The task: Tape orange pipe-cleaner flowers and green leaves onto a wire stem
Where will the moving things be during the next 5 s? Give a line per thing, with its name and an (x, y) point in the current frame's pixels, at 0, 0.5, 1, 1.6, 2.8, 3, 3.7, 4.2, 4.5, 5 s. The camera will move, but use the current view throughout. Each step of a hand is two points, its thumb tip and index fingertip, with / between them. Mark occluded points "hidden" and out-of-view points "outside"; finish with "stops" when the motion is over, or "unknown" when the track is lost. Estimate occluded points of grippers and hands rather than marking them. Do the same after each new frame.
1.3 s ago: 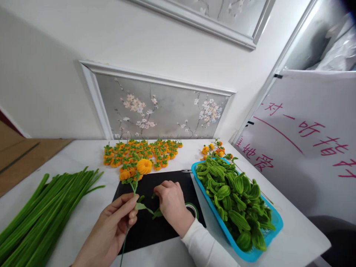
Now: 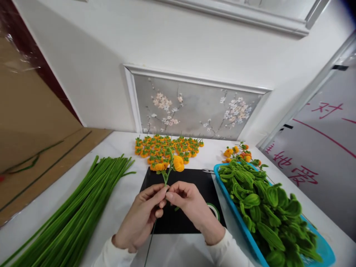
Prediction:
wire stem with orange flowers: (166, 180) (168, 182) (166, 180) (163, 178) (156, 177) (155, 177) (158, 177) (165, 176) stops
left hand: (168, 188)/(169, 190) (166, 188)/(166, 190) (169, 191)/(169, 196) (165, 188)/(166, 192) (160, 185)/(160, 192) (159, 186)/(158, 192) (160, 188)/(163, 190) (165, 191)/(165, 185) (166, 193)/(166, 187) (166, 194)/(168, 192)
right hand: (166, 193)/(170, 199) (167, 194)/(164, 186) (167, 193)/(163, 186) (191, 178)/(186, 177) (186, 162)/(183, 162) (186, 164)/(184, 163) (183, 180)/(177, 181) (174, 183)/(166, 185) (172, 184)/(165, 186) (175, 186)/(165, 190)

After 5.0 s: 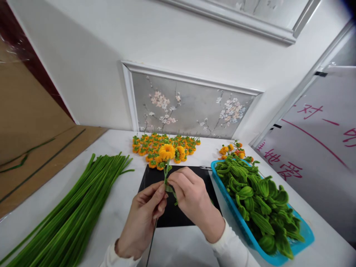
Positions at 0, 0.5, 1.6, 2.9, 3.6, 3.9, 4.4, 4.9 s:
wire stem with orange flowers: (166, 172) (167, 173) (165, 172) (164, 172) (153, 169) (153, 170) (159, 172) (164, 172)
small green pipe-cleaner leaf: hidden (170, 182) (170, 180) (180, 173) (180, 181) (180, 181) (180, 181) hidden
small orange pipe-cleaner flower: hidden hidden hidden hidden hidden hidden (194, 155) (185, 164)
left hand: (168, 188)/(169, 186) (169, 189)/(170, 190) (166, 186)/(168, 192) (166, 184)/(167, 185) (157, 181)/(157, 182) (157, 180)/(157, 182) (162, 184)/(162, 184) (166, 185)/(168, 184)
right hand: (176, 180)/(166, 184) (177, 185)/(168, 187) (182, 183)/(178, 177) (183, 173)/(179, 174) (183, 154)/(179, 154) (186, 159)/(183, 162) (185, 165)/(182, 167) (172, 175)/(172, 180)

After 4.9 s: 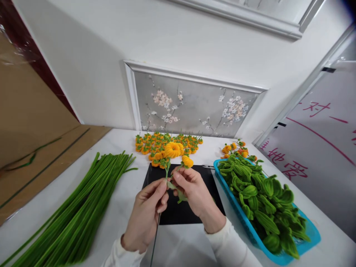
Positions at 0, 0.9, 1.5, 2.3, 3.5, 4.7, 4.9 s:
wire stem with orange flowers: (167, 170) (171, 172) (172, 173) (175, 172) (169, 174) (173, 173) (174, 173)
small orange pipe-cleaner flower: (187, 162) (183, 161) (180, 165) (183, 165) (182, 162) (184, 165) (181, 166)
left hand: (169, 182)/(171, 182) (173, 185)/(174, 183) (173, 185)/(175, 182) (177, 187)/(179, 190) (171, 184)/(173, 194) (171, 188)/(173, 200) (170, 187)/(173, 202)
right hand: (175, 173)/(175, 177) (172, 179)/(175, 180) (172, 179)/(172, 183) (174, 178)/(174, 181) (171, 182)/(173, 185) (171, 183)/(170, 185) (170, 184)/(168, 188)

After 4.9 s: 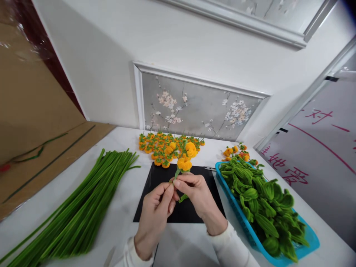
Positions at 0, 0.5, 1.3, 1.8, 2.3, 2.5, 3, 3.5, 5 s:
small orange pipe-cleaner flower: (185, 165) (176, 159) (179, 156) (189, 154) (178, 150) (174, 148) (193, 156) (181, 148) (179, 156)
left hand: (174, 185)/(176, 199) (173, 184)/(175, 195) (183, 188)/(181, 196) (178, 189)/(179, 202) (175, 187)/(176, 199) (174, 186)/(174, 199) (180, 189)/(178, 198) (178, 187)/(178, 200) (177, 181)/(175, 181)
right hand: (174, 181)/(172, 185) (173, 180)/(171, 190) (177, 180)/(176, 184) (177, 180)/(173, 180) (177, 182)/(170, 180) (176, 183)/(169, 184) (177, 181)/(176, 183) (177, 183)/(175, 185) (197, 175)/(192, 174)

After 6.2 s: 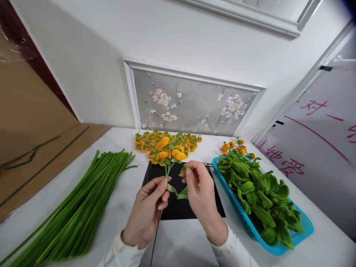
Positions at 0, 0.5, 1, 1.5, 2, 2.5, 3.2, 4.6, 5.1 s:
wire stem with orange flowers: (167, 171) (171, 159) (174, 160) (177, 161) (167, 171) (164, 169) (160, 169) (164, 169) (166, 169)
small green pipe-cleaner leaf: (183, 171) hidden hidden hidden (197, 174) (176, 177) (167, 179) stops
small orange pipe-cleaner flower: (179, 155) (185, 160) (186, 161) (188, 164) (183, 157) (171, 152) (161, 149) (169, 151) (171, 152)
left hand: (169, 179)/(172, 181) (171, 183)/(172, 187) (171, 184)/(173, 187) (172, 187)/(173, 197) (168, 182)/(171, 183) (165, 180)/(164, 176) (157, 184)/(157, 179) (164, 184)/(161, 184) (164, 184)/(164, 183)
right hand: (188, 171)/(184, 169) (171, 170)/(165, 162) (172, 175)/(166, 160) (168, 184)/(159, 173) (202, 172)/(197, 163) (181, 176)/(180, 172) (177, 177)/(174, 169) (177, 182)/(169, 173) (178, 180)/(171, 172)

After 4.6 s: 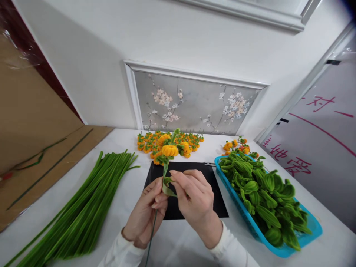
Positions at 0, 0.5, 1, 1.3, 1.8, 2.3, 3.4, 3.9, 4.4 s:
wire stem with orange flowers: (165, 169) (167, 169) (167, 170) (164, 169) (166, 171) (167, 172) (174, 170) stops
small green pipe-cleaner leaf: (168, 179) (169, 178) (169, 180) (170, 176) (172, 178) (173, 178) (179, 179) stops
small orange pipe-cleaner flower: (170, 151) (172, 152) (173, 152) (169, 151) (173, 153) (176, 154) (188, 155) (190, 155) (191, 149)
left hand: (165, 183)/(162, 184) (165, 184)/(165, 183) (167, 184)/(166, 185) (165, 183)/(164, 186) (167, 181)/(167, 189) (169, 182)/(168, 191) (174, 186)/(174, 192) (175, 187)/(177, 194) (173, 187)/(177, 199)
right hand: (179, 181)/(170, 173) (179, 179)/(172, 172) (179, 181)/(171, 173) (180, 183)/(179, 175) (169, 186)/(175, 193) (168, 188)/(171, 192) (171, 182)/(173, 187) (173, 183)/(179, 189) (172, 184)/(173, 184)

